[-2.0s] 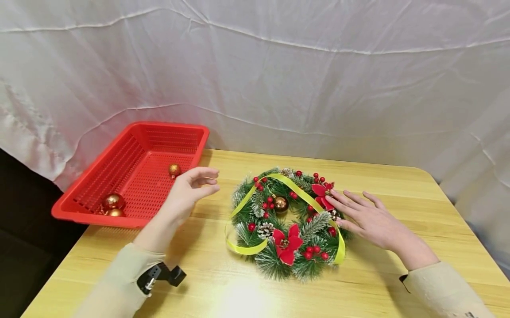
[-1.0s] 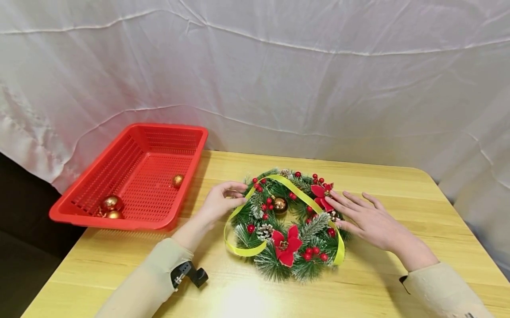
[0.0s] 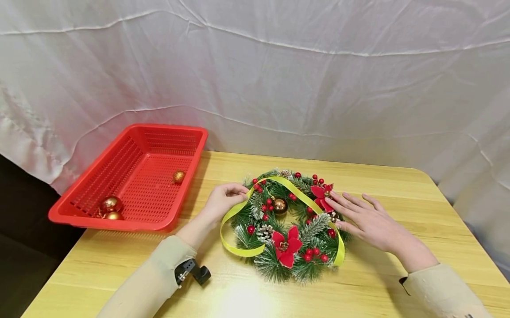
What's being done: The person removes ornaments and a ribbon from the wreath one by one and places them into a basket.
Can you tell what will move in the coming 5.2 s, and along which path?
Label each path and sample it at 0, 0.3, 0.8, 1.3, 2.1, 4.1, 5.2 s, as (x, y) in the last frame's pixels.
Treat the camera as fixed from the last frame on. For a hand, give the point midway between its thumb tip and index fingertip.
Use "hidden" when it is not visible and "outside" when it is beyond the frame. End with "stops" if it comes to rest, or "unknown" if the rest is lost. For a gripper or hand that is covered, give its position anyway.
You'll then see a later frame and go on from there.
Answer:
yellow satin ribbon: (273, 178) (265, 176) (258, 175) (243, 164) (183, 141) (63, 141) (173, 185)
left hand: (250, 195) (248, 188) (241, 172) (225, 154) (163, 129) (32, 130) (134, 142)

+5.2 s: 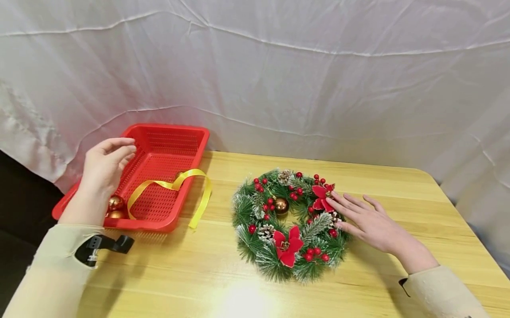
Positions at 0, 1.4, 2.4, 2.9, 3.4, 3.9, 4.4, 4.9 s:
yellow satin ribbon: (175, 185) (180, 183) (132, 175) (146, 191) stops
left hand: (137, 142) (186, 170) (109, 152) (118, 153) (170, 150) (232, 163) (267, 174) (281, 178)

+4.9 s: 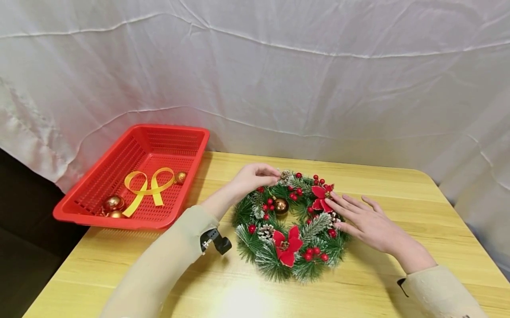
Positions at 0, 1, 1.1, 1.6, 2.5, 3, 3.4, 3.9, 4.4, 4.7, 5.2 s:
shiny copper ball ornament: (280, 206) (280, 206) (281, 207) (282, 210) (284, 194) (282, 184) (274, 173) (267, 172) (264, 166) (262, 161) (274, 168)
left hand: (280, 179) (286, 205) (286, 207) (287, 212) (289, 196) (287, 184) (278, 172) (271, 170) (267, 164) (265, 159) (277, 165)

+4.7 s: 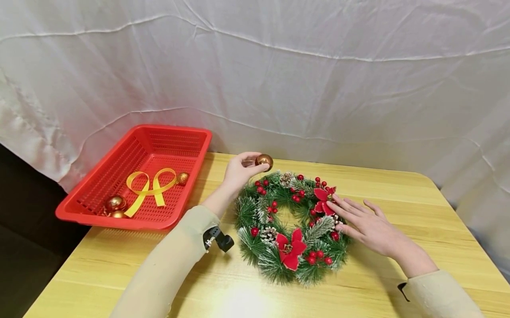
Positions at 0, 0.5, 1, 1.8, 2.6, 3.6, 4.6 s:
shiny copper ball ornament: (264, 163) (276, 170) (280, 174) (269, 161) (271, 164) (270, 162) (246, 149)
left hand: (267, 160) (279, 167) (283, 171) (271, 159) (273, 162) (271, 159) (246, 146)

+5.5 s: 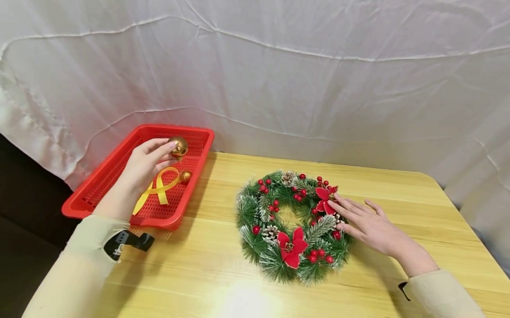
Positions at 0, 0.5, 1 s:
shiny copper ball ornament: (178, 147) (167, 164) hidden
left hand: (177, 144) (167, 160) unknown

